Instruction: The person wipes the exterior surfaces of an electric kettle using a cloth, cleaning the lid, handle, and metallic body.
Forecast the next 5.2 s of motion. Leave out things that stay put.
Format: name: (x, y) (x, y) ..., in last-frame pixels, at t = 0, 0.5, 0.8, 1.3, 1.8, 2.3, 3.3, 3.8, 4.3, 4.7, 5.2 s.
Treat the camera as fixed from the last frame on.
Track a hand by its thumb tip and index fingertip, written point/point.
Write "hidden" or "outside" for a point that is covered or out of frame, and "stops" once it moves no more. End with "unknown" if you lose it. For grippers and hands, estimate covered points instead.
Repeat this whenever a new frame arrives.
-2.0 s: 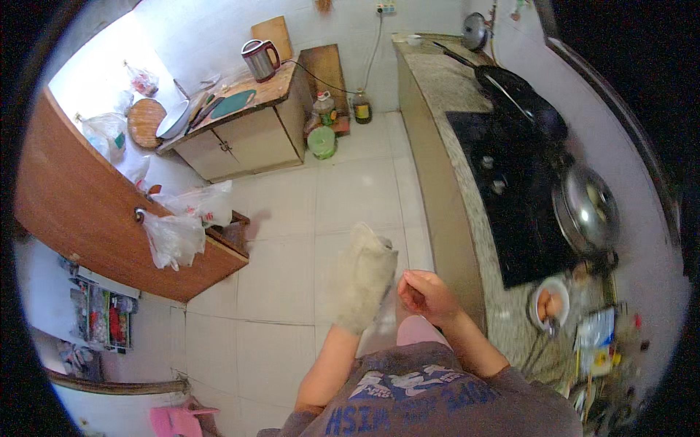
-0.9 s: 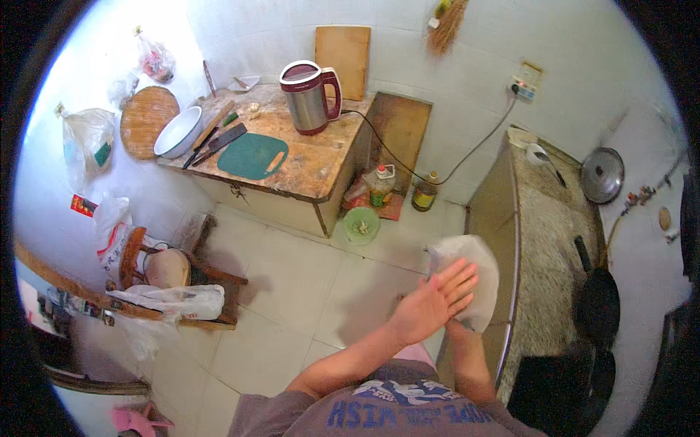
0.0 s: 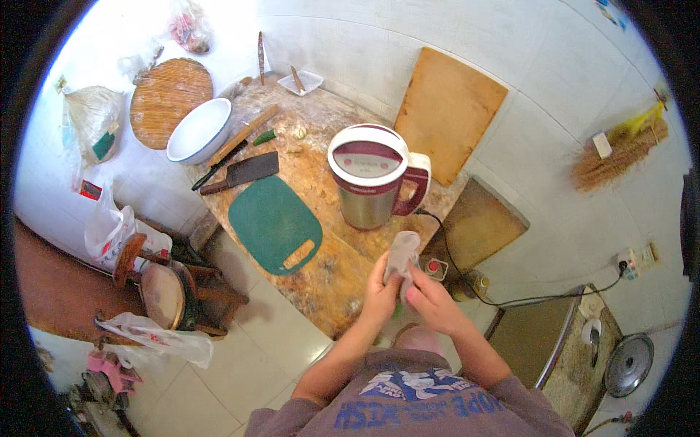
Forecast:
steel and maroon electric kettle: (370, 175) (364, 169) (360, 172) (361, 170) (364, 168) (370, 168) (371, 168) (363, 175) (366, 174) (371, 177) (377, 196)
grey cleaning cloth: (401, 256) (320, 152) (325, 154) (331, 151) (330, 152) (332, 164) (339, 172) (357, 204) (350, 179) (352, 184) (346, 197)
left hand: (397, 270)/(393, 250) (323, 165)/(328, 167) (326, 158)/(327, 163) (328, 150)/(328, 149) (327, 148)/(327, 151) (334, 163)/(330, 159) (343, 165)/(334, 163) (360, 203)/(348, 200) (346, 177)/(346, 169) (343, 181)/(350, 172) (353, 206)/(350, 190)
right hand: (406, 284)/(400, 268) (358, 139)/(360, 126) (346, 141)/(349, 142) (352, 138)/(353, 137) (356, 134)/(355, 135) (357, 137)/(356, 138) (360, 133)/(359, 135) (361, 129)/(364, 132) (366, 124)/(368, 127) (373, 125)/(373, 128) (383, 150)/(392, 158)

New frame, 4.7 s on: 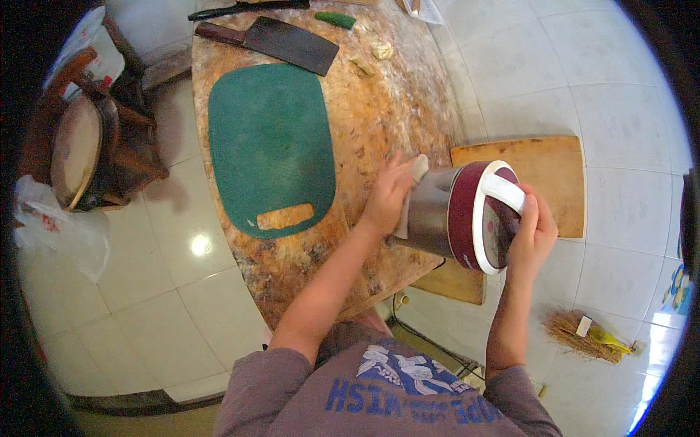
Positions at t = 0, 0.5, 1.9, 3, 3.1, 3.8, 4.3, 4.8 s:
steel and maroon electric kettle: (459, 215) (445, 236) (442, 235) (443, 238) (445, 239) (483, 242) stops
grey cleaning cloth: (413, 180) (416, 212) (391, 212) (407, 247) (403, 246) (475, 240) (448, 239) (404, 240)
left hand: (411, 172)/(418, 162) (423, 238)/(425, 207) (407, 190)/(407, 190) (408, 270)/(411, 245) (403, 261)/(403, 236) (473, 248)/(481, 214) (457, 234)/(466, 222) (404, 216)/(410, 207)
right hand: (531, 196)/(519, 187) (524, 244)/(512, 244) (528, 253)/(514, 250) (529, 226)/(516, 219) (528, 225)/(514, 217) (510, 207)/(497, 200) (498, 206)/(479, 205) (500, 211)/(487, 222)

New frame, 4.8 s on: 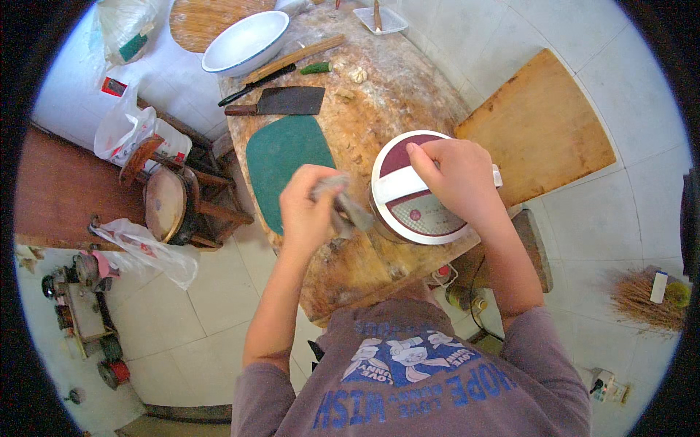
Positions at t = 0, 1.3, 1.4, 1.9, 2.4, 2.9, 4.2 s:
grey cleaning cloth: (341, 203) (388, 237) (389, 232) (379, 207) (381, 168) (368, 175) (396, 128)
left hand: (335, 185)/(335, 177) (380, 230)/(385, 216) (379, 227)/(383, 215) (385, 213)/(382, 202) (386, 172)/(381, 160) (384, 173)/(382, 164) (401, 140)/(399, 131)

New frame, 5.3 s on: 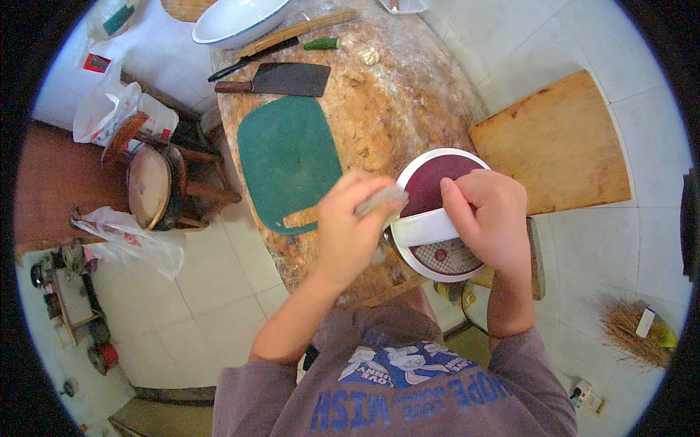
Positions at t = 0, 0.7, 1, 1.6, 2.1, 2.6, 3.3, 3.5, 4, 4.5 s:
steel and maroon electric kettle: (440, 216) (436, 218) (436, 218) (439, 216) (445, 212) (458, 207) (448, 210) (454, 219) (453, 218) (445, 220)
grey cleaning cloth: (382, 201) (374, 196) (378, 192) (374, 200) (377, 171) (407, 151) (383, 186) (382, 185) (388, 192) (430, 163)
left hand: (395, 205)/(390, 188) (389, 199)/(383, 187) (389, 202)/(383, 188) (387, 202)/(385, 186) (401, 174)/(406, 161) (420, 163)/(429, 152) (387, 184)/(414, 180) (381, 180)/(411, 174) (387, 196)/(406, 190) (434, 162)/(440, 153)
right hand: (444, 186)/(459, 208) (442, 184)/(456, 205) (442, 184)/(457, 205) (436, 190)/(449, 207) (430, 195)/(441, 215) (429, 199)/(439, 221) (427, 198)/(437, 216) (442, 182)/(441, 175) (502, 142)/(507, 104) (478, 137)/(507, 105)

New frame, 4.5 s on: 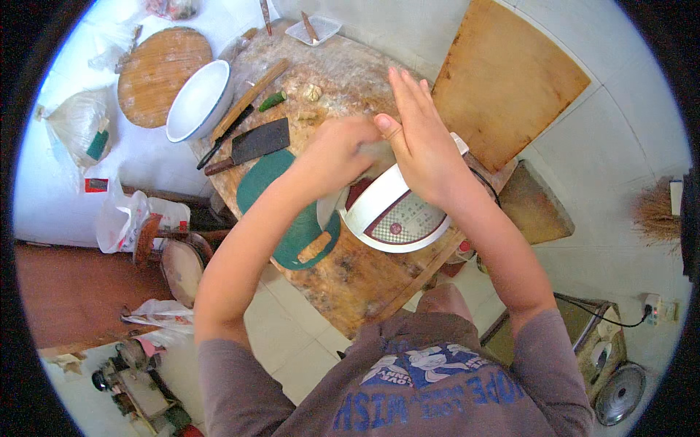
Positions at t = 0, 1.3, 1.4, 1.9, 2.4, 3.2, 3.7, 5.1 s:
steel and maroon electric kettle: (396, 199) (413, 201) stops
grey cleaning cloth: (370, 160) (413, 161) (419, 142) (416, 157) (412, 167) (395, 164) (410, 144) (414, 175)
left hand: (372, 157)/(375, 147) (381, 156)/(378, 162) (380, 161)/(377, 165) (378, 160)/(375, 165) (382, 161)/(380, 164) (377, 158)/(372, 165) (382, 159)/(377, 164) (373, 160)/(376, 160)
right hand: (382, 118)/(400, 76) (402, 175)/(397, 158) (413, 145)/(411, 135) (399, 131)/(401, 127) (404, 187)/(388, 157) (364, 122)/(368, 125) (399, 122)/(383, 118) (411, 184)/(392, 155)

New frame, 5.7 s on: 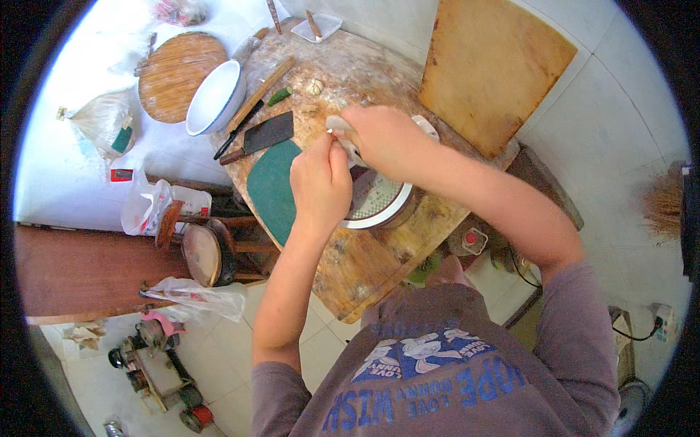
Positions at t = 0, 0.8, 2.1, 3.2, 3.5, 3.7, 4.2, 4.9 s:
grey cleaning cloth: (346, 138) (363, 131) (346, 118) (387, 107) (377, 136) (380, 136) (364, 155) (397, 117)
left hand: (336, 141)/(342, 144) (327, 144)/(336, 148) (327, 140)/(322, 126) (328, 138)/(328, 115) (327, 137)/(326, 114) (326, 139)/(324, 116) (325, 146)/(325, 122) (324, 141)/(322, 116)
right hand: (342, 137)/(353, 130) (353, 146)/(355, 140) (342, 124)/(362, 118) (351, 96)/(357, 104) (361, 156)/(348, 135) (359, 142)/(344, 134) (365, 167)/(345, 152) (363, 92)/(356, 110)

